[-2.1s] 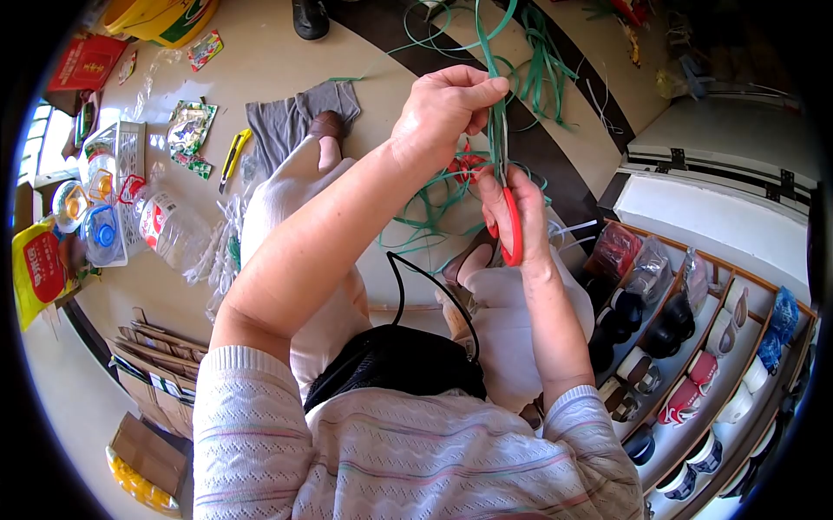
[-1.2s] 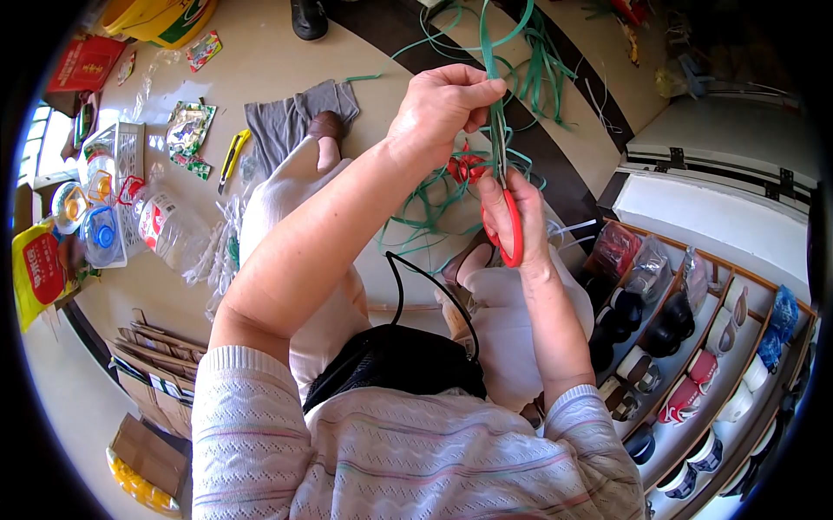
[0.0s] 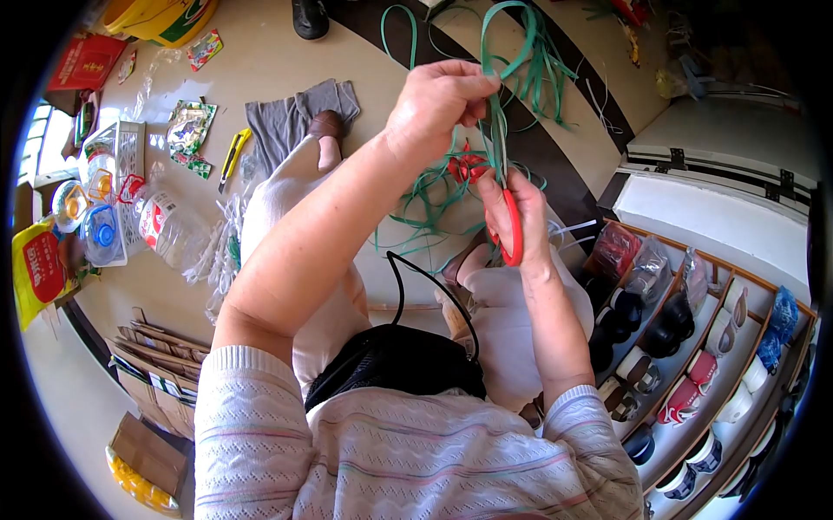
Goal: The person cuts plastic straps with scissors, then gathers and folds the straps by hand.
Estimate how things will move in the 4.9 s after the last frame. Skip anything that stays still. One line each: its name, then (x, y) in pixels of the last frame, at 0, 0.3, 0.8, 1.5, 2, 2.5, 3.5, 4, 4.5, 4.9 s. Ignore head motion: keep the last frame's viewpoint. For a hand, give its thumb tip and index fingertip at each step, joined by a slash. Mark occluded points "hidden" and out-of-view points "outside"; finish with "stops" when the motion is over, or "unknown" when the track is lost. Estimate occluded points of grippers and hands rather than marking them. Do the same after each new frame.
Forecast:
long green plastic strap: (487, 65) (490, 70) (492, 75) (486, 66) (484, 62) (484, 65) (484, 64) (490, 71) (489, 70) (503, 75)

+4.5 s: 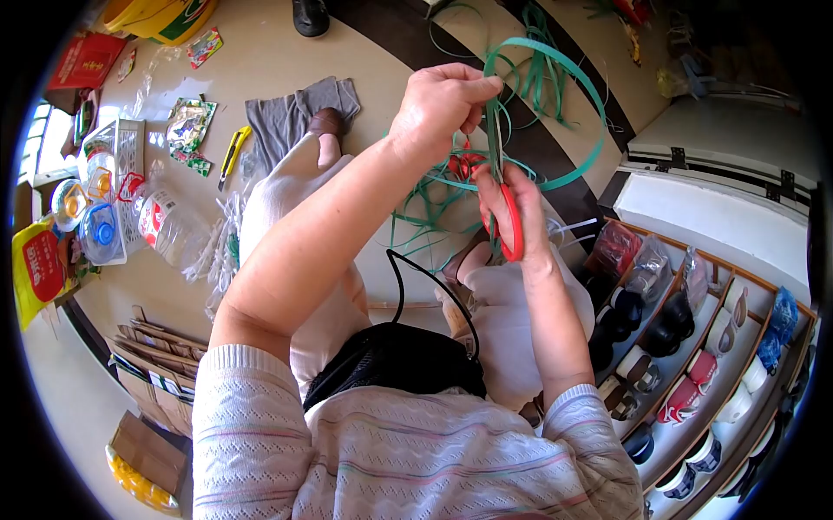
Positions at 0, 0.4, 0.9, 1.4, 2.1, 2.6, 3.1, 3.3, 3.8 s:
long green plastic strap: (491, 68) (505, 72) (473, 52) (481, 64) (478, 58) (484, 67) (477, 59) (476, 60) (467, 51)
left hand: (500, 81)/(491, 91) (505, 83)/(492, 87) (483, 65)/(473, 77) (493, 78)/(481, 88) (492, 69)/(481, 80) (497, 80)/(488, 89) (490, 70)/(482, 80) (490, 74)/(480, 83) (482, 61)/(472, 71)

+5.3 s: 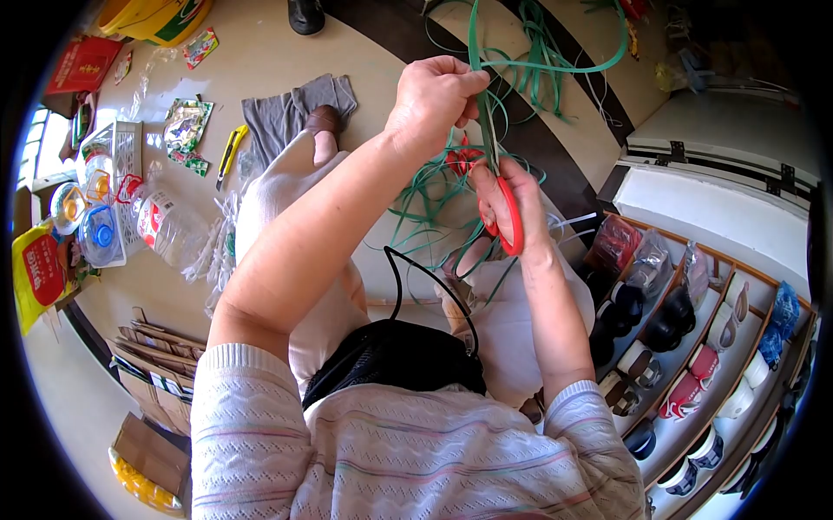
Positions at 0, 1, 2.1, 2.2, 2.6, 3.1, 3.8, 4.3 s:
long green plastic strap: (475, 62) (474, 59) (456, 39) (466, 53) (470, 58) (469, 55) stops
left hand: (488, 74)/(478, 84) (488, 72)/(477, 82) (473, 53)/(464, 61) (479, 62)/(469, 72) (483, 71)/(474, 80) (480, 66)/(470, 75) stops

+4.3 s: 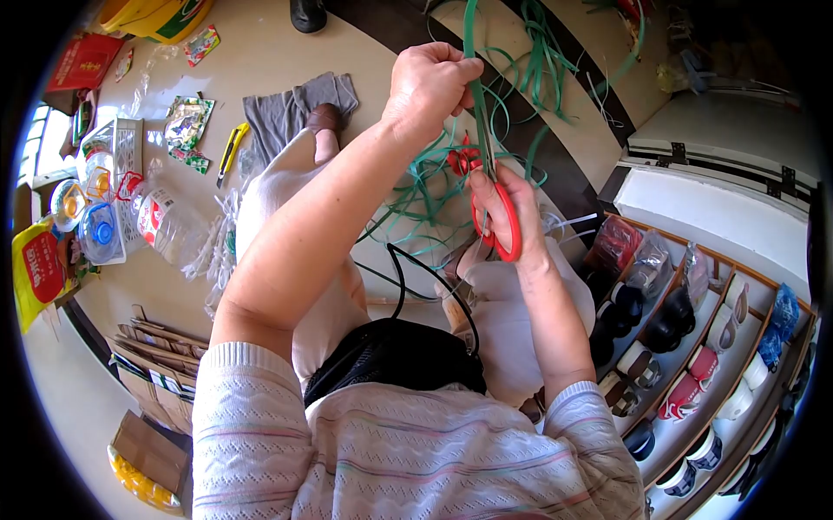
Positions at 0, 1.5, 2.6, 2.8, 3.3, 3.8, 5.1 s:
long green plastic strap: (470, 51) (465, 46) (473, 56) (471, 55) (465, 48) (474, 59) (489, 77)
left hand: (481, 63)/(469, 73) (474, 54)/(464, 66) (482, 68)/(472, 76) (482, 69)/(472, 78) (474, 60)/(465, 66) (483, 72)/(472, 79) (497, 91)/(486, 99)

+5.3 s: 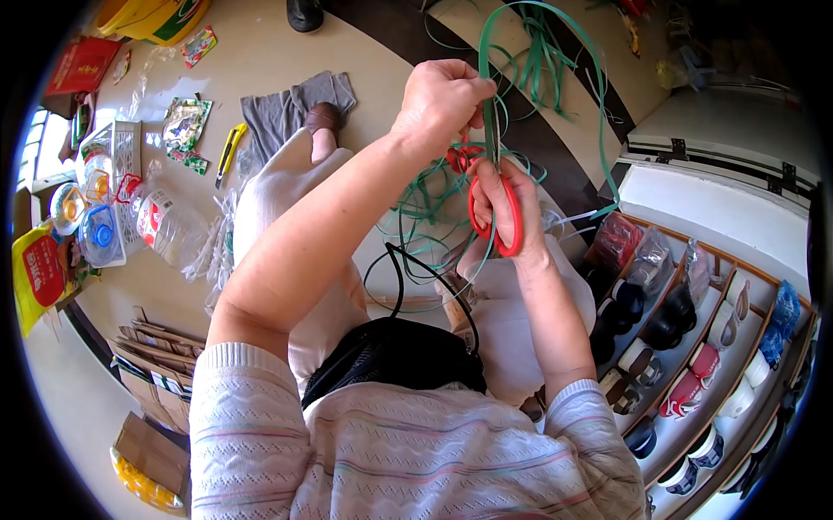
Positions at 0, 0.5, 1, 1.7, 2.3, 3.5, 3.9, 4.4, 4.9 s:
long green plastic strap: (484, 71) (466, 47) (464, 41) (466, 47) (470, 56) (458, 40) (472, 59) (462, 47) (466, 53)
left hand: (493, 87)/(483, 98) (482, 60)/(468, 77) (477, 57)/(467, 69) (476, 57)/(466, 67) (483, 72)/(473, 82) (471, 51)/(463, 64) (482, 71)/(471, 84) (475, 62)/(466, 74) (473, 61)/(465, 71)

